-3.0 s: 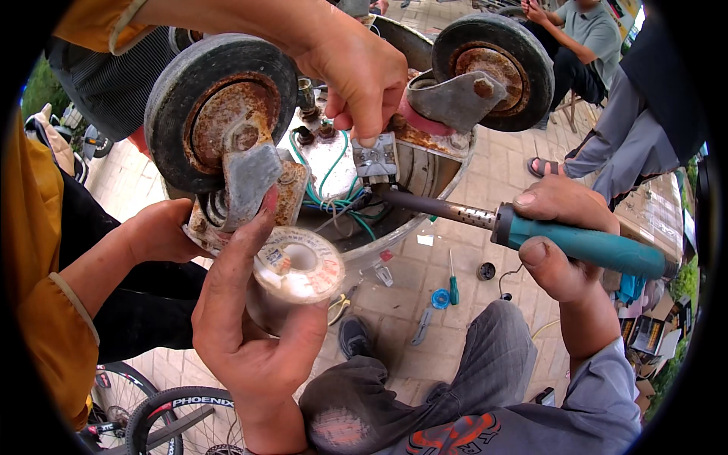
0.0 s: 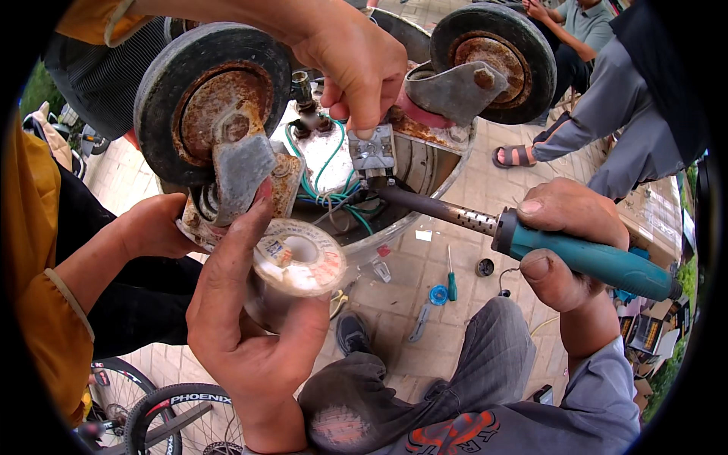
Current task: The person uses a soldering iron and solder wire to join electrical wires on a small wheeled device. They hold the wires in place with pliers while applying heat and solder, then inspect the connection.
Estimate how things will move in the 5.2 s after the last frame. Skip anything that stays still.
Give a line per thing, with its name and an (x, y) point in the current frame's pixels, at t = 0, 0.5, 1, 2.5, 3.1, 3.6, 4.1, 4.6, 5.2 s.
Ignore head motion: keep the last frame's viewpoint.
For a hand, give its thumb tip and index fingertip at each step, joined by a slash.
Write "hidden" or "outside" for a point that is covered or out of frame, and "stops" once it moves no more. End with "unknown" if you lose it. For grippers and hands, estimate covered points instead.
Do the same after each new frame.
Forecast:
teal-handled soldering iron: (535, 240) (525, 238) (520, 240) (530, 232) (525, 234) (528, 231) (532, 234) (533, 223) (560, 228)
white spool of solder wire: hidden (293, 269) (286, 273) (299, 269) (299, 265) (301, 265) (287, 275) (277, 286) (267, 294)
right hand: (513, 264)/(519, 208) (501, 260)/(507, 202) (500, 262)/(502, 208) (513, 267)/(517, 200) (508, 275)/(511, 204) (510, 266)/(512, 203) (513, 268)/(515, 202) (512, 242)/(515, 191) (573, 248)/(569, 187)

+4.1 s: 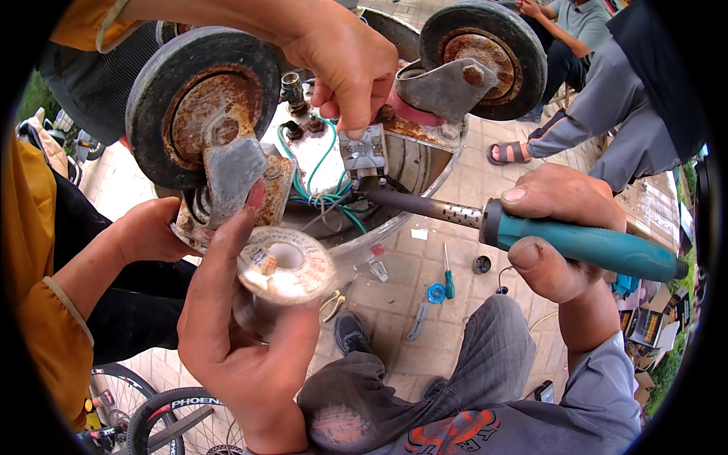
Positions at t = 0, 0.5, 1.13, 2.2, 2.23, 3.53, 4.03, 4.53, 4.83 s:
teal-handled soldering iron: (526, 231) (524, 220) (553, 224) hidden hidden (509, 358) (507, 340) (527, 338) (532, 344)
white spool of solder wire: (282, 276) (272, 287) (262, 295) (401, 313) (405, 312) (438, 324) stops
rusty metal soldering iron stand: hidden hidden hidden (528, 332) (528, 332) (528, 332) (528, 332) (541, 334) (546, 330)
left hand: (299, 296)/(240, 215) (291, 304)/(224, 231) (286, 314)/(207, 244) (402, 321)/(407, 310) (404, 320)/(409, 309) (542, 420)/(573, 433) (535, 390)/(558, 386) (520, 362)/(537, 346) (509, 351)/(527, 336)
right hand: (507, 265)/(507, 198) (506, 239)/(507, 187) (569, 244)/(564, 182) unknown

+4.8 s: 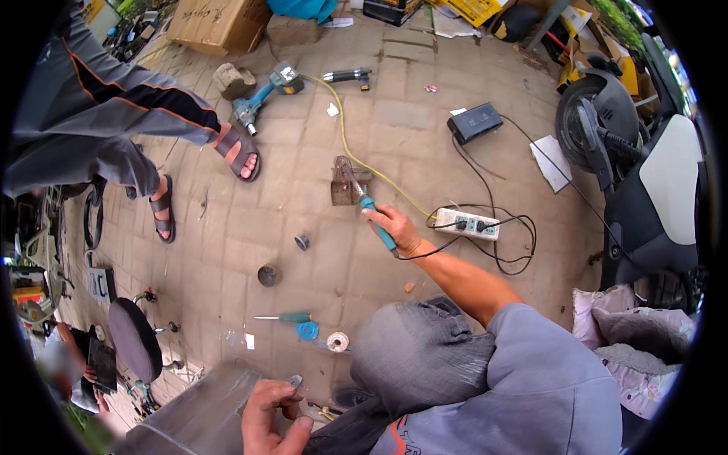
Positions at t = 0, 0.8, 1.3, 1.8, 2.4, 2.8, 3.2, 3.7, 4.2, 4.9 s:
teal-handled soldering iron: (370, 208) (412, 112) (430, 106) stops
rusty metal soldering iron stand: (349, 184) (397, 113) (415, 98) stops
left hand: (309, 422)/(291, 387) (304, 405)/(283, 370) (297, 394)/(277, 353) (313, 396)/(305, 357) (338, 389)/(326, 347) (339, 361)/(324, 331) outside unknown
right hand: (374, 226)/(364, 212) (406, 113)/(409, 99) (464, 182)/(466, 180) (466, 229)/(468, 221) (467, 211)/(471, 203) (388, 198)/(387, 190) (211, 356)/(197, 333) outside outside outside

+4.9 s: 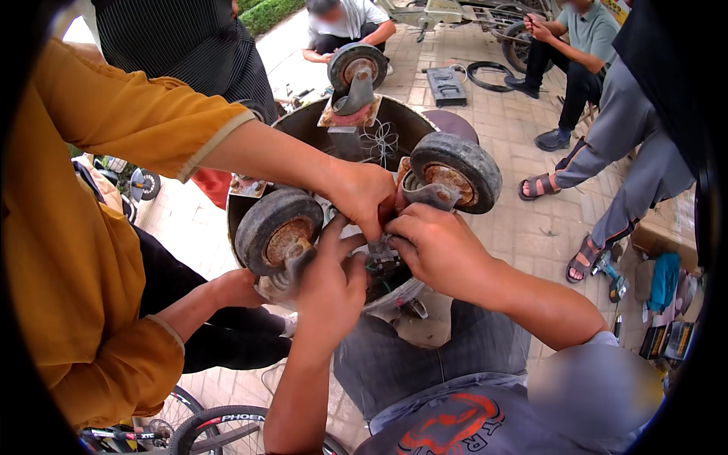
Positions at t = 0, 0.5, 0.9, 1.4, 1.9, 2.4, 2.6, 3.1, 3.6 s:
small metal thermostat switch: (382, 253) (380, 256) (390, 260) (401, 264) (394, 256) (381, 254) (379, 253) (384, 253) (406, 265)
left hand: (355, 258)/(342, 217) (370, 260)/(360, 227) (381, 276)/(378, 245) (390, 288)/(394, 267) (381, 274)/(390, 244) (383, 265)/(380, 247) (383, 264)/(379, 249) (384, 268)/(384, 255) (403, 308)/(393, 251)
right hand: (397, 243)/(394, 233) (407, 258)/(389, 245) (448, 278)/(433, 264) (435, 311)/(436, 297) (428, 288)/(440, 254) (435, 286)/(434, 251) (436, 285)/(435, 250) (435, 286)/(435, 251) (435, 292)/(428, 263)

